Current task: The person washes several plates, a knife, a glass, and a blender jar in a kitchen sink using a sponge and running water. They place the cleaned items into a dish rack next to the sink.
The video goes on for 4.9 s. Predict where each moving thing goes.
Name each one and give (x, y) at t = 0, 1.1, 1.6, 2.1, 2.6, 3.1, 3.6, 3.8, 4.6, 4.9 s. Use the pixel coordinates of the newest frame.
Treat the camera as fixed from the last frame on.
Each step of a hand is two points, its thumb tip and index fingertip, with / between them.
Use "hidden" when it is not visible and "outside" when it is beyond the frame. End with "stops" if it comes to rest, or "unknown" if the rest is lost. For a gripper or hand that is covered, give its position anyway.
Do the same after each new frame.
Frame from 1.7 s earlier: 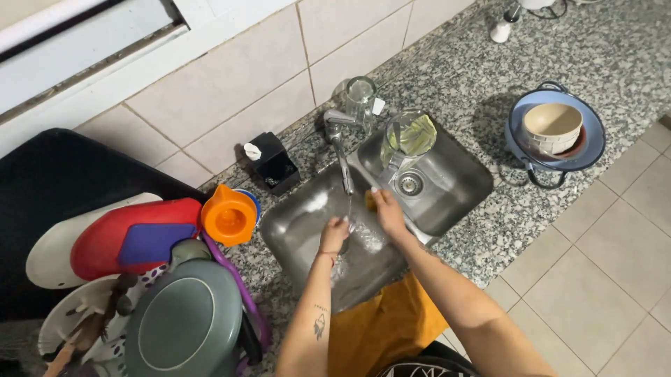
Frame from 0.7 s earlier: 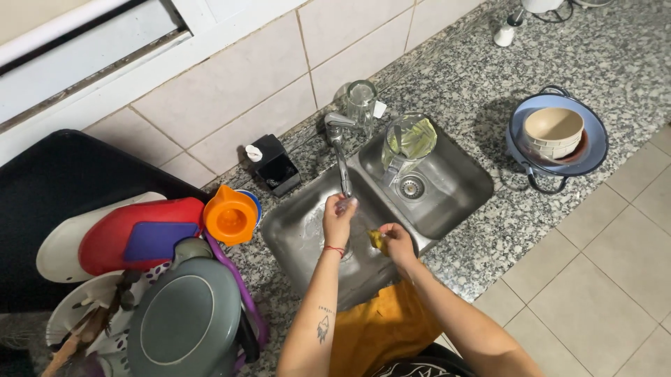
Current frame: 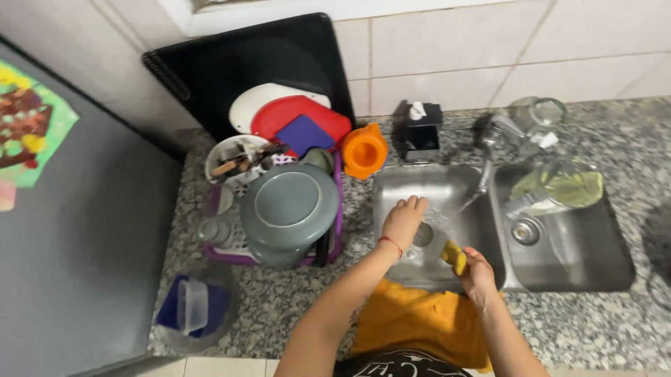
yellow sponge: (454, 257) (570, 227) (541, 222) (511, 218) (482, 214) (455, 202) (481, 195) (465, 202) (446, 198) (471, 200)
metal spoon: (561, 172) (561, 172) (567, 165) (501, 213) (454, 221) (452, 212) (469, 196) (456, 192) (441, 211) (464, 217)
left hand: (419, 225)/(420, 209) (466, 221)/(474, 214) (475, 236)/(477, 233) (500, 208)/(510, 218) (454, 213)/(458, 222) (449, 214)/(448, 229) (451, 200)/(448, 221) (443, 204)/(443, 207) (437, 214)/(436, 214) (458, 226)/(458, 228)
right hand: (464, 254)/(466, 249) (582, 227)/(584, 218) (570, 172)/(566, 172) (498, 236)/(496, 233) (476, 210)/(491, 200) (465, 189)/(453, 191) (494, 184)/(482, 186) (476, 187)/(467, 191) (455, 188)/(453, 186) (501, 181)/(477, 191)

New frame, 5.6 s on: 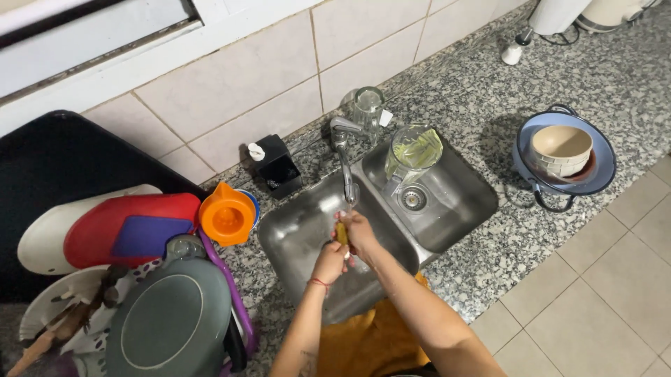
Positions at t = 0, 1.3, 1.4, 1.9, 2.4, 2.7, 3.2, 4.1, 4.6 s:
yellow sponge: (342, 231) hidden hidden (336, 223) (355, 200) (366, 185) (274, 164) (333, 138) (384, 186)
metal spoon: hidden (347, 213) (331, 222) (43, 255) hidden hidden hidden hidden hidden
left hand: (348, 246)/(352, 254) (340, 211)/(344, 209) (327, 214)/(333, 209) outside (42, 284)/(53, 284) (99, 240)/(88, 237) (244, 164)/(250, 146) (250, 181)/(247, 148) (357, 266)/(367, 258)
right hand: (337, 214)/(335, 219) (367, 227)/(375, 238) (347, 233)/(358, 224) (335, 204)/(325, 214) (351, 203)/(347, 207) (357, 192)/(361, 182) (278, 156)/(286, 156) (345, 131)/(348, 126) (388, 172)/(394, 171)

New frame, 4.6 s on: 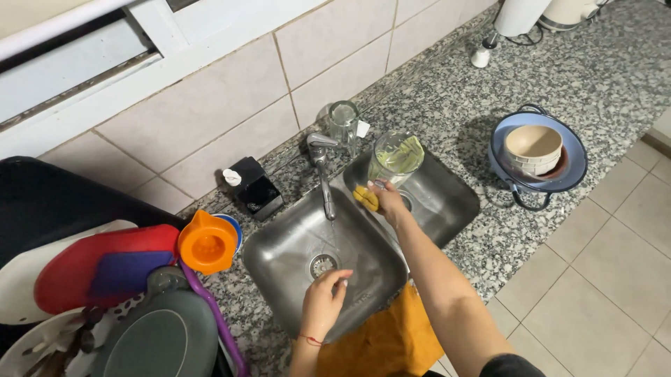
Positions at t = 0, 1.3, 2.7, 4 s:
yellow sponge: (366, 197) (341, 280) hidden (323, 247)
clear blender jar: (395, 159) (326, 218) (331, 219) (335, 230)
left hand: (343, 283)/(352, 274) (337, 258)/(329, 254) (334, 255)/(330, 259) (311, 243)/(304, 227)
right hand: (368, 183)/(374, 182) (334, 273)/(334, 254) (317, 236)/(313, 230) (318, 235)/(323, 234)

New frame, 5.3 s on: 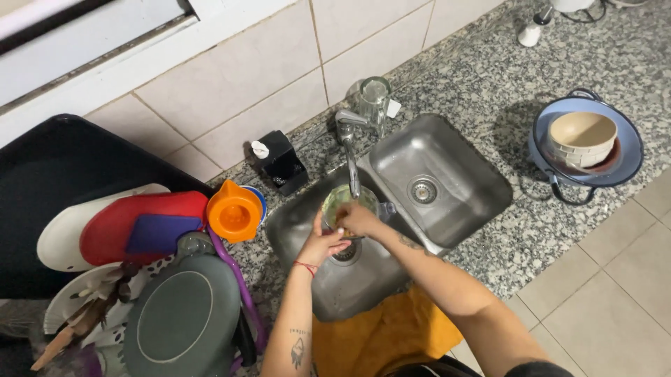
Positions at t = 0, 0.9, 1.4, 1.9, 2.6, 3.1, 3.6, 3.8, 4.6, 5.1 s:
yellow sponge: (342, 221) (336, 207) hidden hidden (371, 192) (334, 216) (332, 210) (337, 228) (335, 212) (331, 214)
clear blender jar: (351, 210) (364, 213) (358, 225) (359, 232) (353, 216) stops
left hand: (343, 232)/(321, 210) (358, 231)/(335, 208) (341, 236)/(328, 210) (340, 237)/(331, 210) (344, 232)/(324, 219) (333, 230)/(320, 210) (334, 232)/(324, 218) (332, 234)/(317, 213) (330, 234)/(322, 219) (334, 236)/(323, 220)
right hand: (334, 225)/(332, 218) (343, 212)/(329, 195) (363, 198)/(366, 196) (339, 210)/(336, 207) (364, 202)/(376, 185) (331, 219)/(334, 214) (330, 221)/(332, 217) (339, 236)/(339, 235) (337, 205)/(339, 206) (331, 215)/(333, 211)

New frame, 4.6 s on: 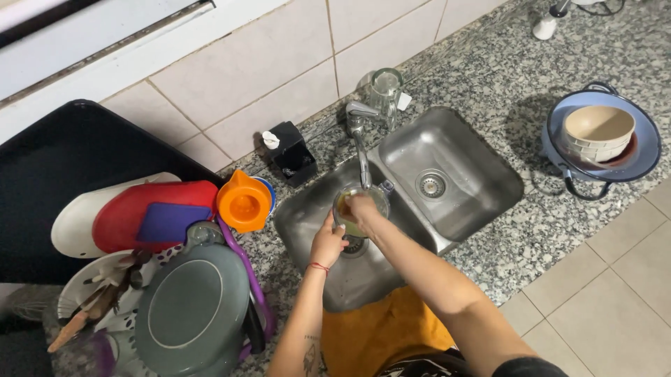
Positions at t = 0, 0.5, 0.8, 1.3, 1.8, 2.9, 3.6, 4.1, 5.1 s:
yellow sponge: (345, 204) (341, 206) (343, 187) (350, 217) (347, 198) (343, 204) (350, 206) (349, 215) (363, 206)
clear blender jar: (361, 210) (363, 208) (362, 202) (364, 201) (369, 204) (366, 204) (368, 207) (365, 207) (356, 223)
left hand: (342, 225)/(333, 211) (346, 227)/(334, 211) (347, 227)/(337, 218) (341, 210)/(334, 198) (343, 210)/(338, 196) (351, 219)/(335, 199) (351, 220)/(336, 202) (350, 221)/(333, 205) (362, 222)/(354, 213)
right hand: (347, 198)/(349, 199) (341, 207)/(343, 203) (344, 189)/(346, 191) (350, 213)/(346, 211) (345, 207)/(349, 203) (343, 208)/(345, 200) (351, 212)/(357, 211) (347, 200)/(350, 205) (375, 213)/(361, 212)

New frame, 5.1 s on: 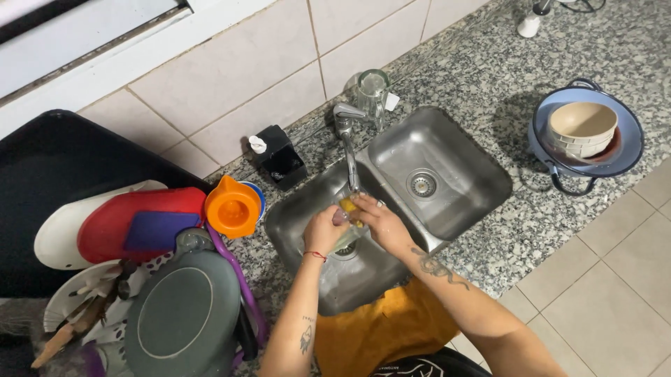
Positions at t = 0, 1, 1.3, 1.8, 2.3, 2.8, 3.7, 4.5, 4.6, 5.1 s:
yellow sponge: (350, 209) (352, 215) (365, 212) (384, 198) (362, 195) (340, 192) (346, 202) (335, 189) (327, 197) hidden
clear blender jar: (345, 226) (341, 205) (334, 216) (341, 205) (348, 194) (344, 206) (345, 204) (339, 199) (338, 193) (344, 195)
left hand: (350, 225)/(342, 216) (339, 194)/(333, 202) (321, 198)/(321, 209) (349, 215)/(335, 213) (360, 233)/(347, 229) (344, 233)/(313, 213) (326, 217)/(316, 204) (319, 208)/(314, 192) (321, 207)/(315, 192) (315, 201)/(316, 191)
right hand: (362, 216)/(348, 215) (360, 229)/(354, 221) (367, 223)/(369, 218) (377, 201)/(381, 199) (339, 193)/(351, 202) (329, 190)/(334, 192) (352, 212)/(346, 198) (329, 189)/(339, 188) (322, 199)/(327, 192) (336, 208)/(333, 202)

